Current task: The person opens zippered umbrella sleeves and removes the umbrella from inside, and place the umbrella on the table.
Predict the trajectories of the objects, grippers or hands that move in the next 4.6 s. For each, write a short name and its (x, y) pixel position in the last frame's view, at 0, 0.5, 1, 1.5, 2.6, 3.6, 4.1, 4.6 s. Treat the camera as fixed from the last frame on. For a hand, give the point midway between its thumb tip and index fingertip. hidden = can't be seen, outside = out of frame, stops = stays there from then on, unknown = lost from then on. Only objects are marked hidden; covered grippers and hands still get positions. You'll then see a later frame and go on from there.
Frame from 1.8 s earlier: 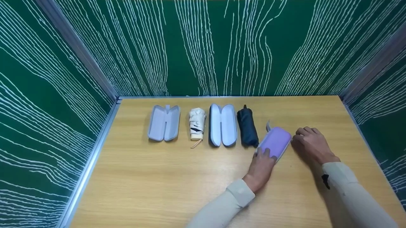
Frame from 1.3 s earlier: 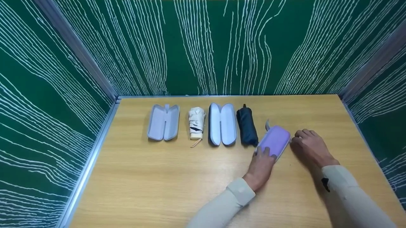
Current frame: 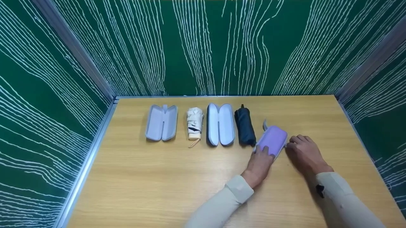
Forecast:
left hand: (276, 157) (276, 157) (277, 156) (279, 155) (282, 156) stops
right hand: (297, 144) (296, 146) (294, 148) (292, 151) (292, 153) (293, 155) stops

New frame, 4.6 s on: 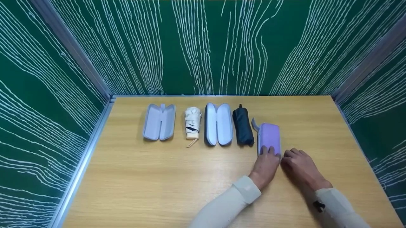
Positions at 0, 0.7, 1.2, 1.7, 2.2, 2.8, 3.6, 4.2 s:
right hand: (292, 158) (291, 162) (290, 163) (291, 164) stops

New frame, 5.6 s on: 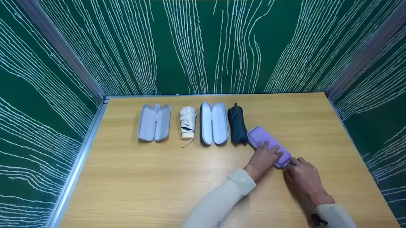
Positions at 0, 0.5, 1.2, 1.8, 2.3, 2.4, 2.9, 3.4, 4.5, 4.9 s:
left hand: (284, 151) (287, 152) (287, 154) (282, 152) (278, 151) stops

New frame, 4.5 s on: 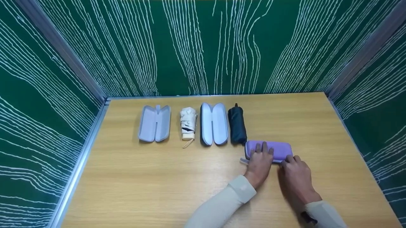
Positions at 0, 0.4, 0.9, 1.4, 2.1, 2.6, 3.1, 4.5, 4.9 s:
right hand: (292, 163) (288, 162) (288, 162) (285, 163) (282, 163) (275, 161) (273, 162) (283, 152) (283, 152)

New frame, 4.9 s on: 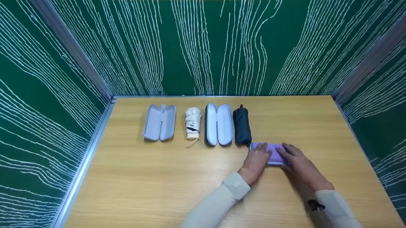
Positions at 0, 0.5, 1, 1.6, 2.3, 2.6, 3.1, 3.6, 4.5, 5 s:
left hand: (275, 154) (274, 153) (277, 152) (280, 151) (280, 152) (280, 151) (281, 150) (282, 150) (288, 153) (289, 153)
right hand: (288, 155) (289, 157) (289, 158) (290, 161) (292, 163) (291, 164) (290, 165) (289, 165) (284, 165) (283, 165)

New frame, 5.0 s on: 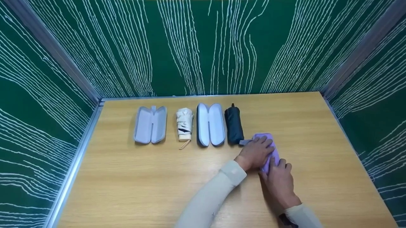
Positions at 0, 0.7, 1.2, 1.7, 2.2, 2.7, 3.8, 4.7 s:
left hand: (281, 150) (280, 150) (281, 156) (283, 159) (284, 162) (285, 161) (276, 157) (259, 155)
right hand: (275, 162) (274, 162) (282, 162) (287, 165) stops

